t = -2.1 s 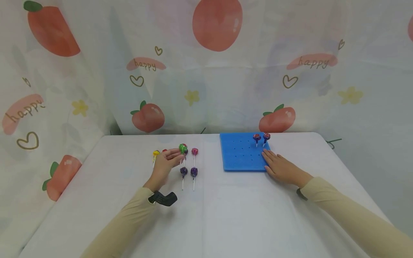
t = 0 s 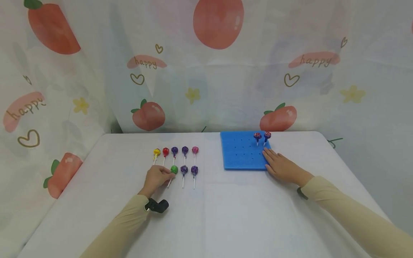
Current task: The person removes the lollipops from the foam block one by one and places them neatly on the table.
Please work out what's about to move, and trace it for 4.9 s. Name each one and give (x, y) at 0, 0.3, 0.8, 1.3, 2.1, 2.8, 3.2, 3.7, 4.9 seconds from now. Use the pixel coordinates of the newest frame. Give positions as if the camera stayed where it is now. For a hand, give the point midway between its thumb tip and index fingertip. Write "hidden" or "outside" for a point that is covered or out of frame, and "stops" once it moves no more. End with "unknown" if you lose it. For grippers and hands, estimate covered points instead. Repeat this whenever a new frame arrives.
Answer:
left hand: (180, 174) (182, 175) (180, 175) (181, 176) (179, 176) (178, 175) (179, 176) (179, 177) (185, 154)

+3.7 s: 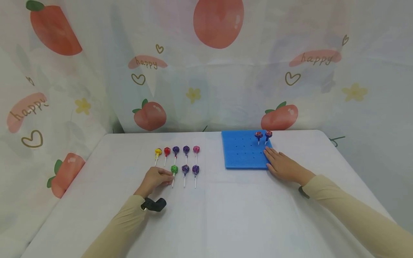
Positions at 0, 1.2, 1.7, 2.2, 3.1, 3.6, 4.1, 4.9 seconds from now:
left hand: (180, 176) (186, 153) (201, 147) (218, 141) (238, 136) (246, 135) (256, 136) (261, 136)

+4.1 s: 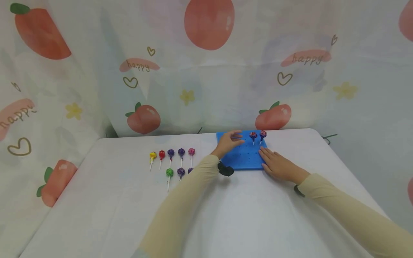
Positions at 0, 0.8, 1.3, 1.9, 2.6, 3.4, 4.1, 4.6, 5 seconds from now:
purple lollipop: (253, 136) (253, 136) (253, 136) (253, 137) (250, 133) (245, 132) (240, 132) (229, 133) (220, 137)
left hand: (251, 136) (255, 136) (258, 137) (260, 138) (259, 135) (253, 134) (249, 135) (238, 138) (229, 143)

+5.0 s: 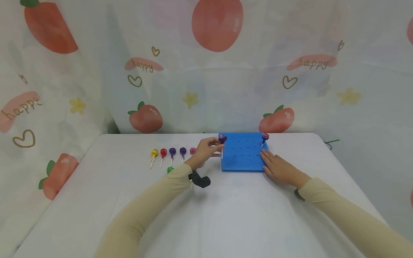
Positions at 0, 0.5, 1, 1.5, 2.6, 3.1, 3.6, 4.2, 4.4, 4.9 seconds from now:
purple lollipop: (223, 139) (205, 141) (183, 143) (166, 148) (160, 169) (160, 171) stops
left hand: (231, 145) (214, 147) (192, 149) (175, 154) (166, 174) (166, 176) stops

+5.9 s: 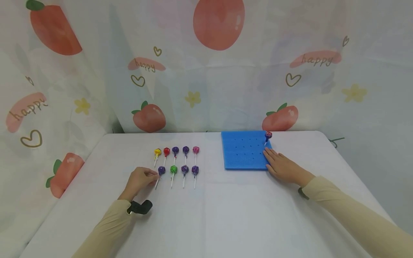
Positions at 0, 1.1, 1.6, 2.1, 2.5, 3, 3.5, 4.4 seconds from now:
left hand: (166, 176) (175, 149) (196, 142) (213, 138) (228, 135) (243, 133) (259, 135) (268, 136)

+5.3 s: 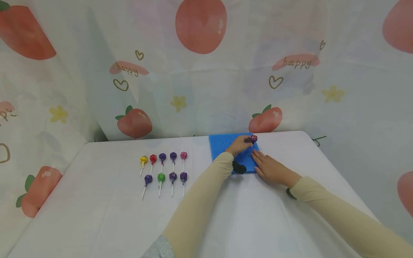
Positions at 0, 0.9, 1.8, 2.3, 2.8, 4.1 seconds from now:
purple lollipop: (254, 139) (251, 137) (239, 132) (235, 134) (228, 134) (193, 146)
left hand: (260, 141) (258, 139) (249, 134) (244, 136) (237, 136) (202, 151)

